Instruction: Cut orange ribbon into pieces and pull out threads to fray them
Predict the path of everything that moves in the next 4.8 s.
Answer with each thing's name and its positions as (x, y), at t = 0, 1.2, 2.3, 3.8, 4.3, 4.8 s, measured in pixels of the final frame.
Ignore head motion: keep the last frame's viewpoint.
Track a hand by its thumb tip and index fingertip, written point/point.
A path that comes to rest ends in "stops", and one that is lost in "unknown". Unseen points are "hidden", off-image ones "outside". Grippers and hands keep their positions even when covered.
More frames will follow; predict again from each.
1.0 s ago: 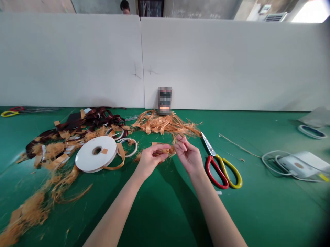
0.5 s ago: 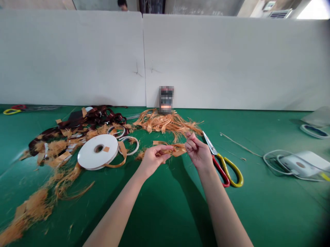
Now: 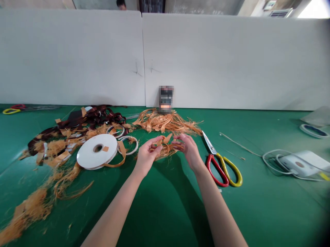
frayed orange ribbon piece: (166, 143) (167, 149) (180, 135) (179, 128) stops
left hand: (163, 146)/(162, 137) (169, 153)/(167, 147) (125, 132)/(125, 129) (129, 128)/(130, 131) (129, 131)/(133, 129) (170, 136)/(166, 134)
right hand: (183, 134)/(182, 136) (171, 145)/(169, 143) (185, 131)/(187, 129) (186, 127)/(184, 128) (187, 128)/(185, 128) (192, 124)/(193, 122)

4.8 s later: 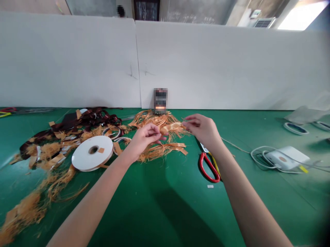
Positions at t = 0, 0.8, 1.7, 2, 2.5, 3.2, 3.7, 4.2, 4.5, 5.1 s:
frayed orange ribbon piece: (173, 128) (149, 129) (176, 156) (185, 158) (188, 157) (189, 114) (210, 111) (214, 110) (213, 111) (192, 121)
left hand: (162, 135)/(159, 134) (144, 118)/(158, 114) (151, 156)/(150, 157) (135, 155)/(137, 151) (149, 163)/(150, 154) (169, 135)/(169, 134) (152, 133)/(155, 132) (132, 128)/(137, 132) (118, 130)/(125, 132) (170, 135)/(166, 133)
right hand: (183, 124)/(185, 122) (208, 163)/(214, 165) (191, 150)/(191, 153) (190, 151)/(193, 152) (193, 153)/(194, 149) (182, 114)/(184, 108) (214, 104)/(218, 102) (215, 104)/(219, 101) (212, 106)/(215, 103) (187, 120)/(189, 115)

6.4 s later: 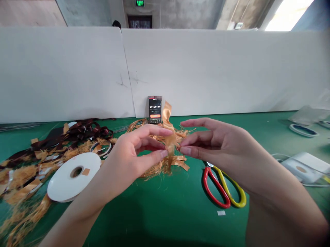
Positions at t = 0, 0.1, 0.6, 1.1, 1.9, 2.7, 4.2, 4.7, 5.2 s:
frayed orange ribbon piece: (171, 137) (169, 137) (168, 136) (168, 137) (161, 133) (171, 136) (196, 123) (178, 135) (181, 134)
left hand: (170, 151)/(173, 136) (168, 150)/(171, 135) (169, 147)/(171, 137) (167, 143)/(169, 134) (169, 140)/(162, 126) (180, 151)/(167, 146) (157, 143)/(159, 146) (174, 147)/(174, 154) (173, 149)/(171, 147)
right hand: (180, 147)/(180, 128) (181, 147)/(181, 128) (175, 147)/(176, 126) (178, 147)/(175, 138) (182, 166)/(175, 156) (177, 138)/(167, 139) (191, 119)/(189, 126) (172, 148)/(176, 143) (176, 144)/(181, 139)

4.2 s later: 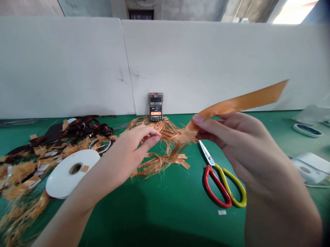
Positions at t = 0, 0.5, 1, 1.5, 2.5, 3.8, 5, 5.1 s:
frayed orange ribbon piece: (201, 119) (181, 132) (185, 131) (189, 129) (200, 118) (182, 129) (193, 138) (192, 139)
left hand: (158, 140)/(160, 143) (177, 145)/(176, 152) (175, 147)/(173, 145) (181, 149)/(175, 152) (169, 158)/(162, 162) (171, 140)/(171, 136) (170, 134)/(170, 131) (176, 143)/(170, 133)
right hand: (196, 115)/(193, 122) (175, 145)/(179, 140) (179, 141)/(185, 136) (185, 142)/(188, 140) (197, 121)/(201, 118) (175, 139)/(172, 131) (180, 147)/(181, 133) (180, 147)/(181, 131)

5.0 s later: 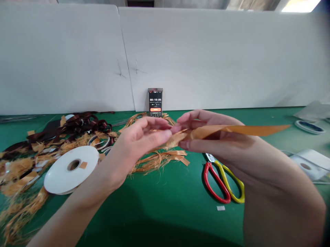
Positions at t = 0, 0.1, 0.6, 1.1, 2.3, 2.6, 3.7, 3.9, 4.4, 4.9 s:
frayed orange ribbon piece: (193, 133) (193, 134) (174, 138) (175, 139) (176, 142) (175, 143) (179, 150) (181, 149) (181, 152) (182, 145)
left hand: (169, 129)/(170, 126) (176, 138)/(170, 128) (171, 138)/(166, 129) (170, 136)/(170, 129) (176, 142)/(174, 130) (178, 146)/(174, 134) (176, 143)/(173, 133) (177, 147)/(173, 136) (180, 147)/(174, 136) (172, 142)/(173, 136)
right hand: (180, 142)/(181, 127) (180, 142)/(181, 126) (205, 108)/(214, 97) (173, 146)/(169, 133) (177, 152)/(178, 138) (176, 152)/(179, 140) (178, 144)/(181, 147) (176, 144)/(182, 147) (173, 147)/(176, 149) (174, 138)/(183, 144)

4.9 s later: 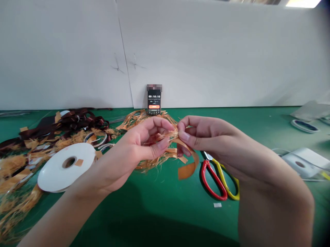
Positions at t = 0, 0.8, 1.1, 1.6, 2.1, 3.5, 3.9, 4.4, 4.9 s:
frayed orange ribbon piece: (180, 142) (177, 144) (175, 143) (178, 145) (177, 143) (174, 139) (172, 140) (171, 135) (168, 140)
left hand: (170, 139)/(172, 133) (170, 130)/(171, 126) (162, 123)/(165, 123) (175, 141)/(170, 128) (174, 138)/(171, 128) (170, 133)/(169, 129) (170, 135)/(167, 130) (154, 129)/(151, 115) (179, 146)/(167, 122)
right hand: (173, 135)/(181, 141) (172, 135)/(172, 137) (174, 137)/(175, 140) (172, 135)/(175, 145) (175, 133)/(179, 143) (182, 132)/(176, 139) (186, 130)/(183, 137) (176, 128)/(180, 134) (171, 133)/(179, 137)

